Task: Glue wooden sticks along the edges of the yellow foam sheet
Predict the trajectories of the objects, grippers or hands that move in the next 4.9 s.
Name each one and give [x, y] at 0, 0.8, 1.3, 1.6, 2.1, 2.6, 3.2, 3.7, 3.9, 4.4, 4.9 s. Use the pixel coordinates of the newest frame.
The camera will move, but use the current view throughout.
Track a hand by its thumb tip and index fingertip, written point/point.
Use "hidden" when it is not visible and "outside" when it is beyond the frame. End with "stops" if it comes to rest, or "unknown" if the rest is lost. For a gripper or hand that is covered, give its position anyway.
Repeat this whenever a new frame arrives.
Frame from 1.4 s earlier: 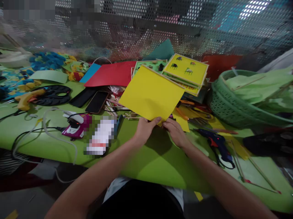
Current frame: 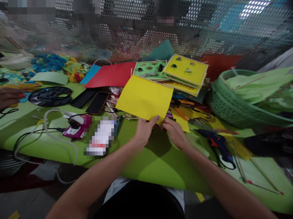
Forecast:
yellow foam sheet: [145, 99] [140, 98] [147, 94] [149, 99] [143, 99] [147, 101] [144, 99] [143, 100] [146, 98] [148, 100] [150, 99]
right hand: [163, 124]/[164, 129] [164, 124]/[165, 129] [161, 122]/[163, 127] [165, 124]/[168, 129] [161, 123]/[161, 127] [163, 125]/[160, 128] [160, 124]/[155, 124] [163, 124]/[164, 128] [161, 122]/[159, 124] [164, 125]/[163, 128] [164, 124]/[165, 128]

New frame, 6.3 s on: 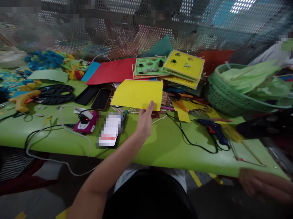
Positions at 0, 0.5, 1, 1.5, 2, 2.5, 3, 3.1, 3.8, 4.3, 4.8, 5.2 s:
yellow foam sheet: [138, 95] [130, 115] [105, 129] [96, 129] [105, 139] [145, 143] [151, 142] [153, 143] [160, 150] [162, 146] stops
thin wooden stick: [158, 119] [158, 119] [158, 119] [158, 119] [158, 119] [173, 118] [185, 117] [187, 121] [179, 124] [154, 122] [151, 121] [151, 121]
left hand: [155, 101]/[155, 106] [143, 136]/[144, 134] [122, 155]/[122, 160] [111, 157]/[110, 159] [119, 160]/[122, 168] [168, 166]/[183, 186] [162, 153]/[158, 137] [160, 155]/[155, 138] [155, 147]/[151, 134] [152, 144]/[148, 131] [152, 141]/[149, 132] [151, 140]/[148, 133]

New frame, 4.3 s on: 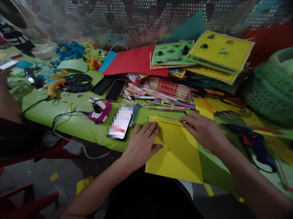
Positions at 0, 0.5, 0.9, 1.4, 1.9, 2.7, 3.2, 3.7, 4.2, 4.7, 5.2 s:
yellow foam sheet: [174, 148] [172, 147] [172, 147] [173, 146] [172, 148] [173, 147] [173, 145] [170, 145] stops
thin wooden stick: [168, 120] [165, 119] [164, 118] [170, 118] [172, 119] [172, 119] [172, 114] [169, 113] stops
blue hot glue gun: [250, 139] [250, 139] [250, 139] [250, 139] [250, 139] [250, 139] [250, 139] [250, 135] outside [185, 120] [175, 118]
left hand: [162, 143]/[159, 128] [162, 140]/[160, 130] [162, 139]/[159, 130] [161, 136]/[157, 131] [159, 135]/[157, 129] [160, 135]/[158, 128] [161, 136]/[160, 129] [159, 137]/[161, 132] [155, 141]/[159, 134] [155, 144]/[158, 136] [157, 145]/[158, 136]
right hand: [184, 122]/[179, 122] [179, 121]/[175, 121] [179, 122]/[175, 122] [188, 119]/[183, 118] [195, 121]/[193, 125] [194, 121]/[192, 124] [198, 117]/[191, 110] [251, 144]/[258, 143] outside [183, 126]/[188, 133] [171, 124]/[176, 131]

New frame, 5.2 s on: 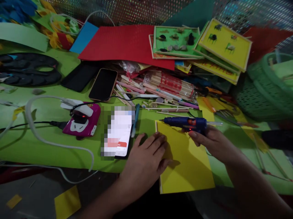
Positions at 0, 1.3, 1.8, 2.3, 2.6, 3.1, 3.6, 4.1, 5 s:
right hand: [188, 132]/[188, 137] [183, 132]/[187, 138] [185, 132]/[190, 138] [186, 133]/[192, 140] [185, 132]/[187, 137] [187, 132]/[191, 139] [187, 132]/[192, 139] [191, 134]/[192, 137] [188, 132]/[194, 140]

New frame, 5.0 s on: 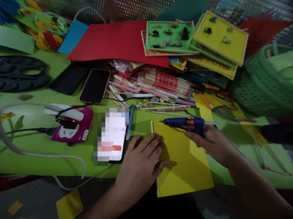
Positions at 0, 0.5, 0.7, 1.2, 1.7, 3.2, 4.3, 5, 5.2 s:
blue hot glue gun: [189, 125] [193, 125] [195, 126] [195, 125] [202, 126] [203, 126] [207, 127] [208, 128] [203, 127]
right hand: [184, 132]/[191, 140] [190, 134]/[194, 140] [191, 134]/[193, 138] [191, 133]/[193, 139] [196, 134]/[198, 140] [198, 133]/[211, 145] [202, 134]/[209, 142] [202, 134]/[212, 144] [199, 134]/[210, 144]

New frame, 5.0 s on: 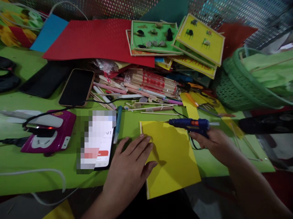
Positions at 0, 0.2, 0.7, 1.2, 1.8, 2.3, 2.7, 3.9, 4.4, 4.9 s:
blue hot glue gun: [193, 125] [189, 125] [198, 126] [194, 125] [194, 125] [199, 126] [196, 126] [202, 126] [196, 125] [197, 125]
left hand: [154, 158]/[155, 146] [154, 157]/[156, 146] [157, 163]/[159, 148] [155, 162]/[159, 152] stops
right hand: [188, 132]/[197, 141] [186, 132]/[195, 141] [193, 134]/[202, 143] [190, 131]/[200, 141] [191, 132]/[201, 142] [195, 133]/[204, 142] [192, 132]/[203, 142] [197, 132]/[201, 142] [193, 132]/[203, 141] [193, 132]/[203, 142]

